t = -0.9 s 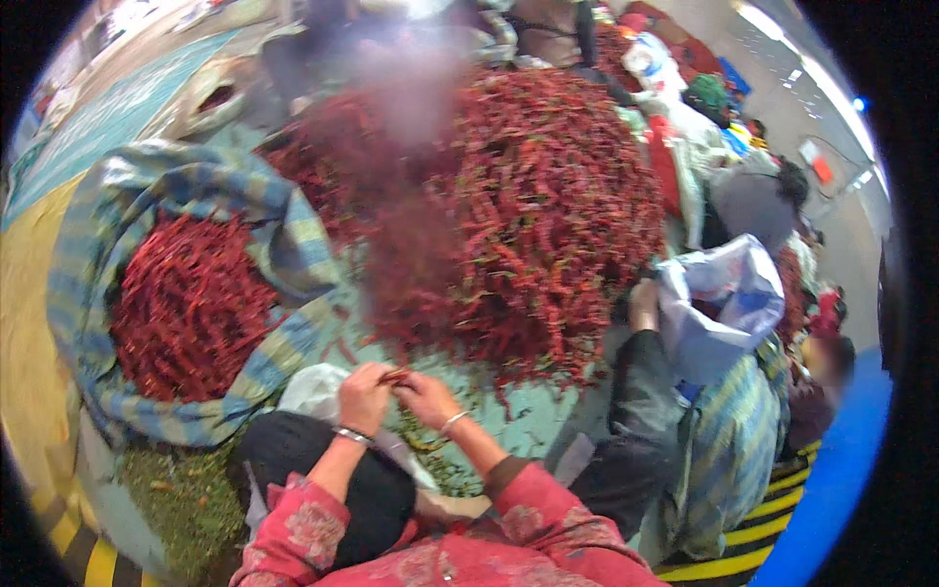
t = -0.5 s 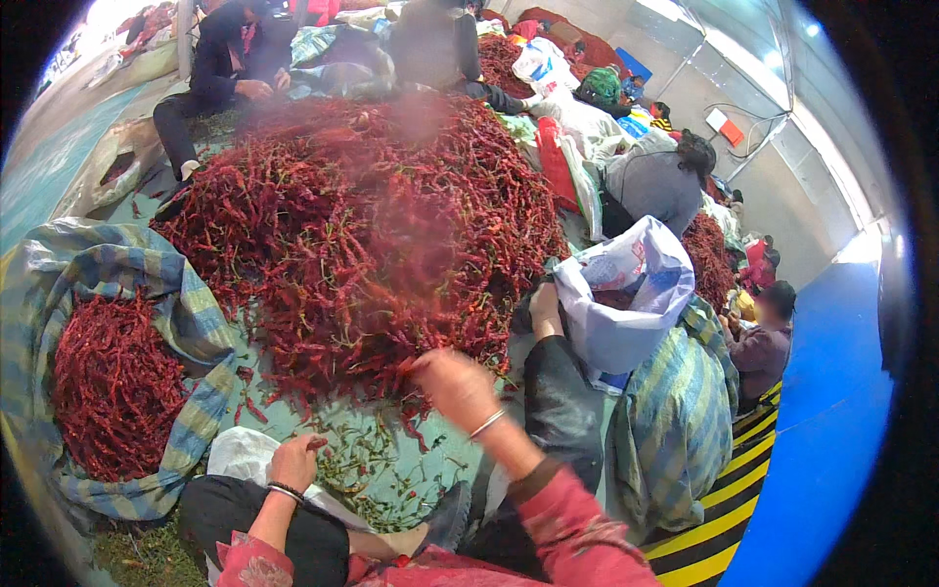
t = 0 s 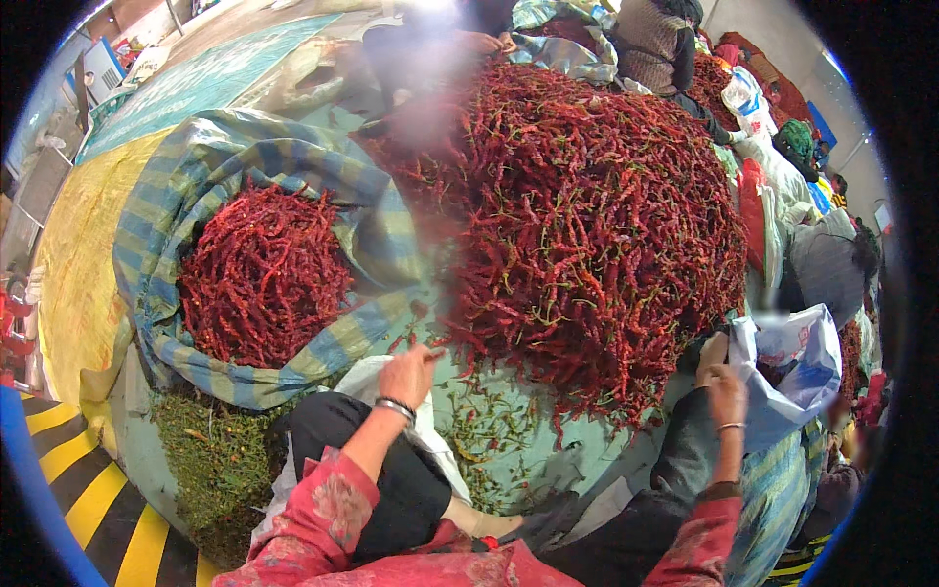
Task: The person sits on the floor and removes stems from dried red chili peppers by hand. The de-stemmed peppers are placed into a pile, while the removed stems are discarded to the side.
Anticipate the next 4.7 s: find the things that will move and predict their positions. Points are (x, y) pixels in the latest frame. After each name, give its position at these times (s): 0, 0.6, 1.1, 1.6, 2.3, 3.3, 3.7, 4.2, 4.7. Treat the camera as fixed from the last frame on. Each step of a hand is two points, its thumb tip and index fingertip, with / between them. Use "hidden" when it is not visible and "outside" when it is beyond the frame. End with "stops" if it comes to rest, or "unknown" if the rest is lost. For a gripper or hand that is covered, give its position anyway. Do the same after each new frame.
small bunch of dried red chilies: (433, 352) (452, 342) (509, 407) (509, 396) (498, 383) (487, 428) (480, 455) (474, 477) (486, 489)
left hand: (439, 362)/(428, 360) (456, 354)/(446, 348) (513, 419)/(512, 418) (518, 403)/(521, 406) (503, 392)/(510, 392) (495, 433)/(492, 432) (485, 456)/(480, 453) (489, 484)/(483, 485) (493, 499)/(484, 498)
right hand: (717, 382)/(719, 370) (545, 420)/(543, 411) (530, 407)/(523, 406) (522, 398)/(524, 390) (518, 374)/(519, 370) (501, 432)/(508, 430) (496, 452)/(500, 453) (688, 515)/(698, 514) (601, 574)/(600, 569)

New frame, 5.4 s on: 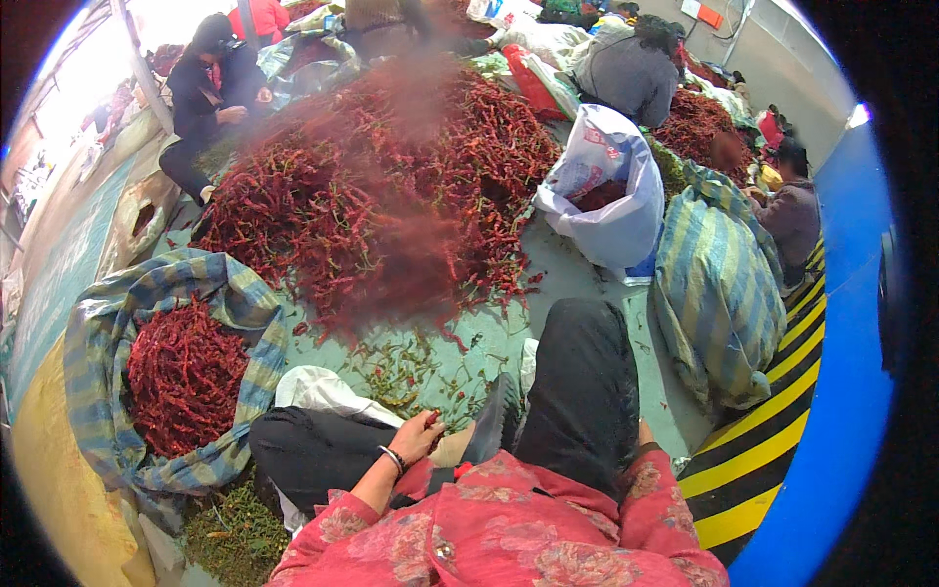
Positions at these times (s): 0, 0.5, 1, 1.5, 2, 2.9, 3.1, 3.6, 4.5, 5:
small bunch of dried red chilies: (433, 421) (451, 409) (447, 413) (414, 410) (422, 420) (419, 408) (421, 405) (430, 399) stops
dried red chili pepper: hidden hidden hidden hidden hidden hidden hidden hidden (471, 342) (436, 389)
left hand: (444, 424)/(436, 431) (461, 409)/(459, 413) (457, 414)/(455, 420) (430, 398)/(431, 400) (439, 409)/(439, 412) (432, 401)/(437, 404) (432, 398)/(438, 399) (442, 396)/(445, 397) (431, 392)/(442, 392) (436, 387)/(442, 395)
right hand: (627, 411)/(615, 413) (645, 402)/(635, 404) (634, 417)/(627, 415) (563, 338)/(558, 330) (474, 395)/(475, 391) (451, 382)/(462, 371) (434, 371)/(447, 361) (434, 387)/(440, 390) (482, 356)/(490, 346) (442, 394)/(437, 382)

